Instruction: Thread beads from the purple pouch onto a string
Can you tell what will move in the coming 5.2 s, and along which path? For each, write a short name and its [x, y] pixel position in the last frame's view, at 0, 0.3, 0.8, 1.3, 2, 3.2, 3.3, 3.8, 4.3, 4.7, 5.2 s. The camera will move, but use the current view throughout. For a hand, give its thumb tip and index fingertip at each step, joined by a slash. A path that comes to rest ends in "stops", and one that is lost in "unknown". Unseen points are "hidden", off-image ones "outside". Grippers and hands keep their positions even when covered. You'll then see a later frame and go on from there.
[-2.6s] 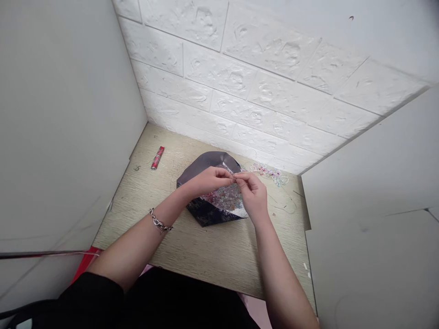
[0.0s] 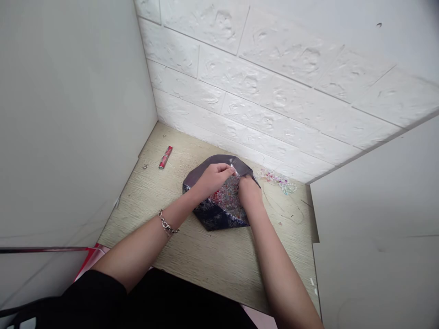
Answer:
thin beading string: [235, 171] [234, 171] [235, 172] [235, 172] [235, 173] [239, 187] stops
left hand: [235, 169]/[236, 178] [236, 170]/[236, 179] [236, 171]/[235, 179] [235, 172]/[236, 179] [236, 172]/[236, 180] [240, 189]/[234, 198] stops

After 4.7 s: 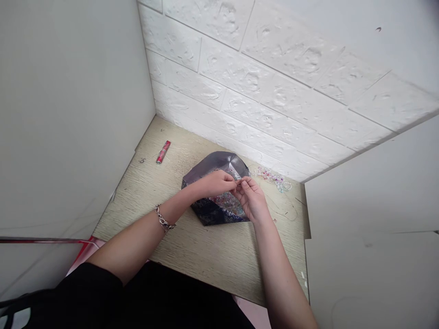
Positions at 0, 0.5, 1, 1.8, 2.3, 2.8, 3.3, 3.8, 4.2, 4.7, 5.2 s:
thin beading string: [237, 183] [237, 183] [238, 182] [238, 180] [243, 177] [245, 181] [233, 167] [232, 165] [238, 174] [239, 178] [238, 179]
small pale bead: [239, 181] [240, 181] [240, 180] [240, 181] [249, 179] [248, 179] hidden hidden hidden hidden hidden
left hand: [237, 186]/[228, 192] [237, 185]/[230, 192] [239, 184]/[227, 188] [237, 177]/[236, 188] [240, 175]/[237, 184] [243, 181]/[239, 188] [235, 166]/[231, 175] [233, 166]/[231, 174] [238, 174]/[238, 180] [242, 179]/[237, 187] [240, 181]/[233, 190]
right hand: [242, 182]/[243, 182] [242, 182]/[243, 182] [242, 182]/[242, 182] [243, 182]/[241, 184] [255, 182]/[251, 182] [254, 182]/[249, 181] [244, 191]/[240, 194] [245, 188]/[241, 191] [243, 179]/[242, 180] stops

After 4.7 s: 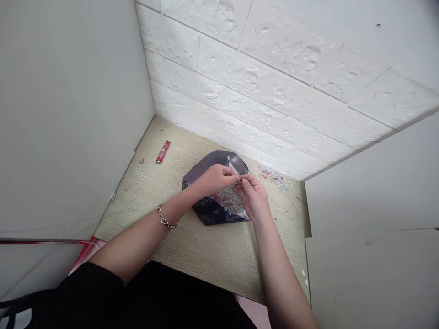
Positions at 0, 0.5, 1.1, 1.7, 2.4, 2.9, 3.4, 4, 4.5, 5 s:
left hand: [241, 178]/[237, 186] [240, 180]/[233, 189] [240, 179]/[232, 189] [239, 183]/[236, 189] [236, 186]/[231, 192] [235, 184]/[233, 192] [237, 184]/[230, 192] [237, 184]/[229, 190] [235, 186]/[228, 192] [234, 186]/[222, 188]
right hand: [243, 180]/[243, 177] [244, 180]/[244, 178] [242, 181]/[241, 179] [242, 180]/[241, 178] [241, 182]/[239, 180] [241, 183]/[239, 181] [240, 183]/[237, 181] [238, 183]/[236, 181] [238, 183]/[236, 181] [238, 184]/[232, 181]

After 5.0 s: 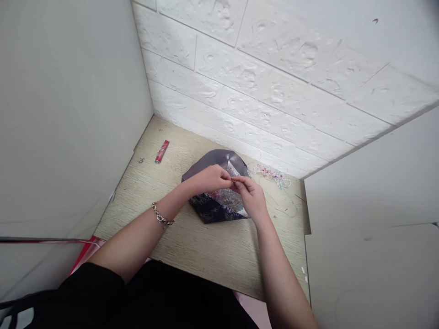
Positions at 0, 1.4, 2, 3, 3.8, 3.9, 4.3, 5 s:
thin beading string: [232, 180] [235, 177] [235, 176] [241, 177] stops
left hand: [233, 184]/[221, 187] [238, 180]/[234, 186] [237, 178]/[233, 184] [239, 179]/[230, 186] [239, 179]/[233, 187] stops
right hand: [237, 182]/[231, 180] [241, 181]/[238, 178] [241, 180]/[239, 177] [244, 179]/[245, 177] [244, 180]/[246, 177] [244, 180]/[246, 177] [244, 180]/[245, 177] [240, 182]/[240, 179]

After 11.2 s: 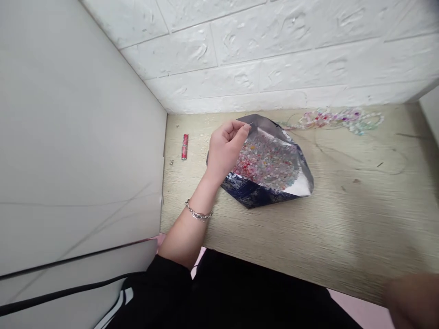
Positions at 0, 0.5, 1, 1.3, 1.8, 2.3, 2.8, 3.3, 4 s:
thin beading string: [252, 127] [235, 116] [217, 112] [221, 112] [228, 115] [234, 117] [243, 122] [261, 140] [264, 143]
left hand: [248, 125]/[248, 131] [230, 117]/[232, 122] [212, 111]/[214, 118] [214, 111]/[218, 119] [222, 114]/[227, 119] [231, 117]/[234, 123] [240, 123]/[243, 130] [260, 140]/[260, 147] [265, 147]/[264, 154]

